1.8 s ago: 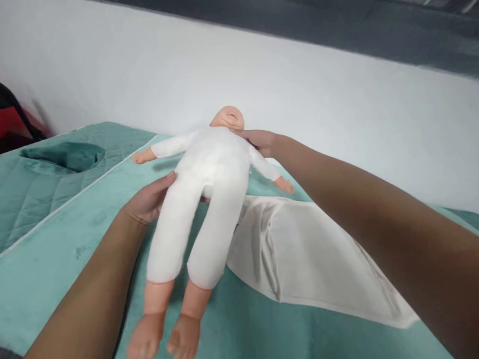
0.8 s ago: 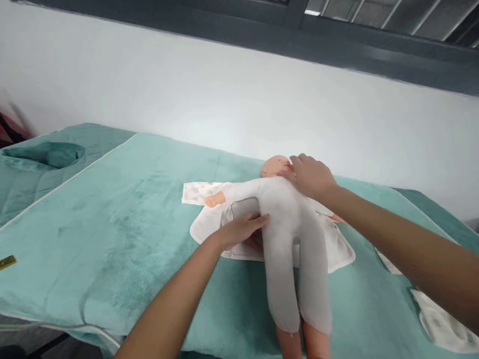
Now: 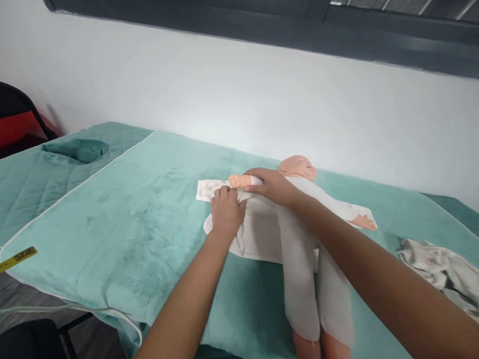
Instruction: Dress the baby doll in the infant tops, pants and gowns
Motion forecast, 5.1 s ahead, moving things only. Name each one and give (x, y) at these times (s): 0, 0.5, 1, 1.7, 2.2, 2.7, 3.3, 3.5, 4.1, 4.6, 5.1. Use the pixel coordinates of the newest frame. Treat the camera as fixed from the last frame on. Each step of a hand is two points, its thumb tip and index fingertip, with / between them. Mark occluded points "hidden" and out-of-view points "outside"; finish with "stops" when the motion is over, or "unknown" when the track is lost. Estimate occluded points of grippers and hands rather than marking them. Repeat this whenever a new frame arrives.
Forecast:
baby doll: (308, 217) (310, 221) (307, 221) (305, 218) (276, 217) (277, 222) (275, 229) (269, 225) (261, 217) (263, 218) (279, 225)
white printed infant top: (273, 224) (272, 221) (273, 225) (282, 226) (298, 228) (310, 229) (314, 231) (314, 231) (295, 228) (323, 226) (311, 221)
left hand: (244, 201)/(238, 194) (228, 192)/(228, 199) (245, 196)/(242, 202) (249, 198)/(246, 203) (258, 194)/(256, 197) (287, 196)/(290, 194) (334, 207)/(324, 196) (332, 213)/(329, 201) (307, 194)/(310, 196) (317, 200)/(315, 187) (304, 182)/(312, 186)
right hand: (244, 188)/(242, 181) (247, 198)/(249, 195) (276, 187)/(276, 187) (331, 206)/(329, 204) (307, 214)/(306, 203) (309, 216)/(305, 204) (309, 220)/(307, 216) (314, 223)/(301, 213) (344, 212)/(345, 221) (368, 210)/(350, 206) (347, 250)/(322, 216)

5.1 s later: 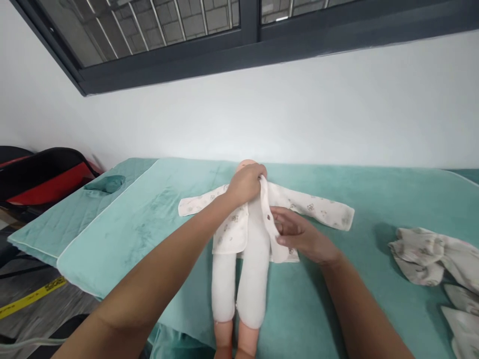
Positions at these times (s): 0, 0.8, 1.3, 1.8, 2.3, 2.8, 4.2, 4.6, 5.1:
baby doll: (247, 221) (247, 221) (247, 221) (247, 221) (247, 221) (247, 221) (236, 231) (240, 211) (226, 238)
white printed infant top: (258, 217) (253, 218) (251, 217) (247, 215) (249, 215) (248, 213) (238, 219) (242, 200) (235, 215)
white printed infant pants: (448, 274) (448, 274) (448, 274) (448, 274) (448, 274) (448, 274) (313, 295) (315, 270) (291, 311)
left hand: (258, 183)/(265, 185) (243, 185)/(245, 182) (240, 194)/(241, 189) (194, 211)/(194, 198) (181, 204)/(182, 193) (178, 205)/(181, 201) (227, 239)/(226, 218) (231, 215)/(229, 199) (251, 253)/(252, 210)
right hand: (278, 241)/(265, 212) (283, 208)/(286, 224) (266, 233)/(275, 252) (270, 228)/(279, 245) (283, 212)/(286, 208) (287, 216)/(286, 216) (268, 231)/(271, 220) (266, 206)/(274, 194) (265, 206)/(272, 223)

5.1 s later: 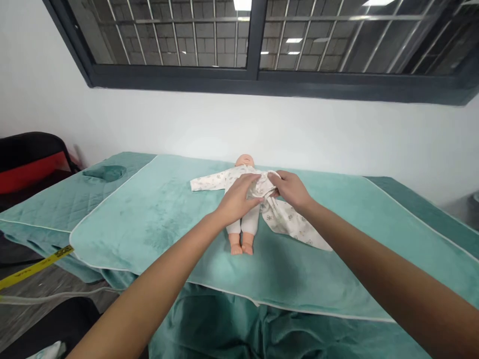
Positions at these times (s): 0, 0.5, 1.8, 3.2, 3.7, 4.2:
white printed infant pants: (284, 214) (271, 227) (262, 222) (247, 239) (244, 256) (251, 255)
left hand: (261, 199)/(262, 177) (239, 153)/(239, 157) (262, 207)/(262, 206) (242, 223)/(245, 216) (245, 240)/(246, 239) (254, 238)/(254, 238)
right hand: (268, 176)/(271, 187) (283, 157)/(269, 157) (259, 170)/(253, 188) (249, 226)/(241, 225) (253, 244)/(250, 240) (261, 239)/(254, 235)

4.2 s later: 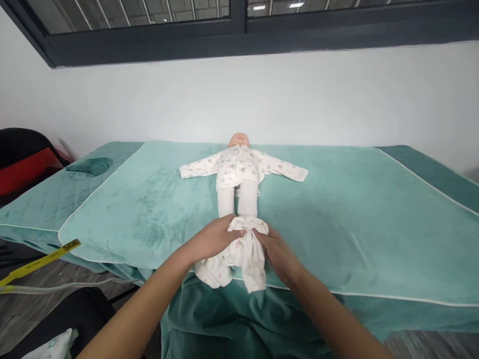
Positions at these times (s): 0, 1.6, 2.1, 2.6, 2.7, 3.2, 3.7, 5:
white printed infant pants: (237, 251) (242, 227) (242, 218) (238, 218) (236, 219) (231, 218) (227, 217) (231, 214)
left hand: (245, 228)/(247, 227) (244, 203)/(243, 201) (244, 193)/(245, 190) (238, 197)/(234, 195) (235, 199)/(231, 198) (225, 194)/(225, 195) (232, 197)/(236, 197) (231, 202)/(235, 197)
right hand: (254, 228)/(248, 223) (265, 212)/(258, 206) (262, 199)/(262, 197) unknown

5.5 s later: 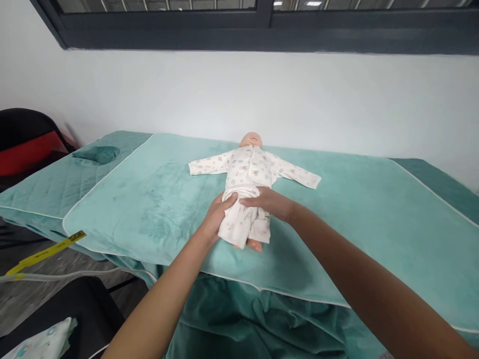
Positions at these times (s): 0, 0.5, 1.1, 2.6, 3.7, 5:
white printed infant pants: (245, 216) (246, 242) (247, 241) (243, 229) (237, 213) (245, 218)
left hand: (240, 195)/(242, 192) (236, 243)/(234, 235) (234, 239)/(236, 238) (228, 225)/(224, 212) (221, 192)/(223, 191) (244, 189)/(245, 176)
right hand: (239, 204)/(233, 199) (241, 220)/(243, 217) (241, 221)/(243, 220) (244, 221)/(236, 212) (240, 200)/(238, 199) (283, 169)/(288, 175)

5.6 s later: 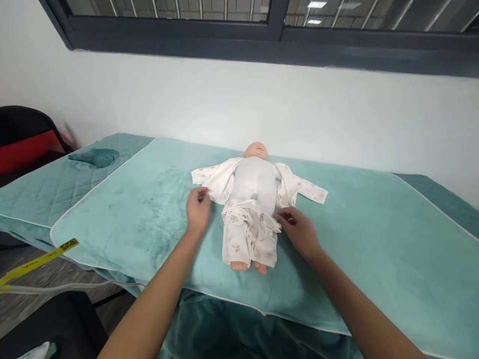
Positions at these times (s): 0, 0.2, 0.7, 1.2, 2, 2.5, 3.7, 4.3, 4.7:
left hand: (208, 197)/(208, 192) (228, 207)/(230, 207) (229, 209)/(228, 215) (234, 211)/(233, 211) (240, 198)/(238, 196) (235, 201)/(233, 200) (230, 196)/(224, 198) (245, 222)/(249, 212) (241, 211)/(237, 209)
right hand: (278, 216)/(279, 217) (269, 224)/(271, 226) (278, 214)/(283, 219) (262, 202)/(262, 198) (272, 199)/(269, 186) (272, 210)/(272, 203) (271, 214)/(274, 223) (274, 229)/(275, 235) (271, 231)/(266, 232)

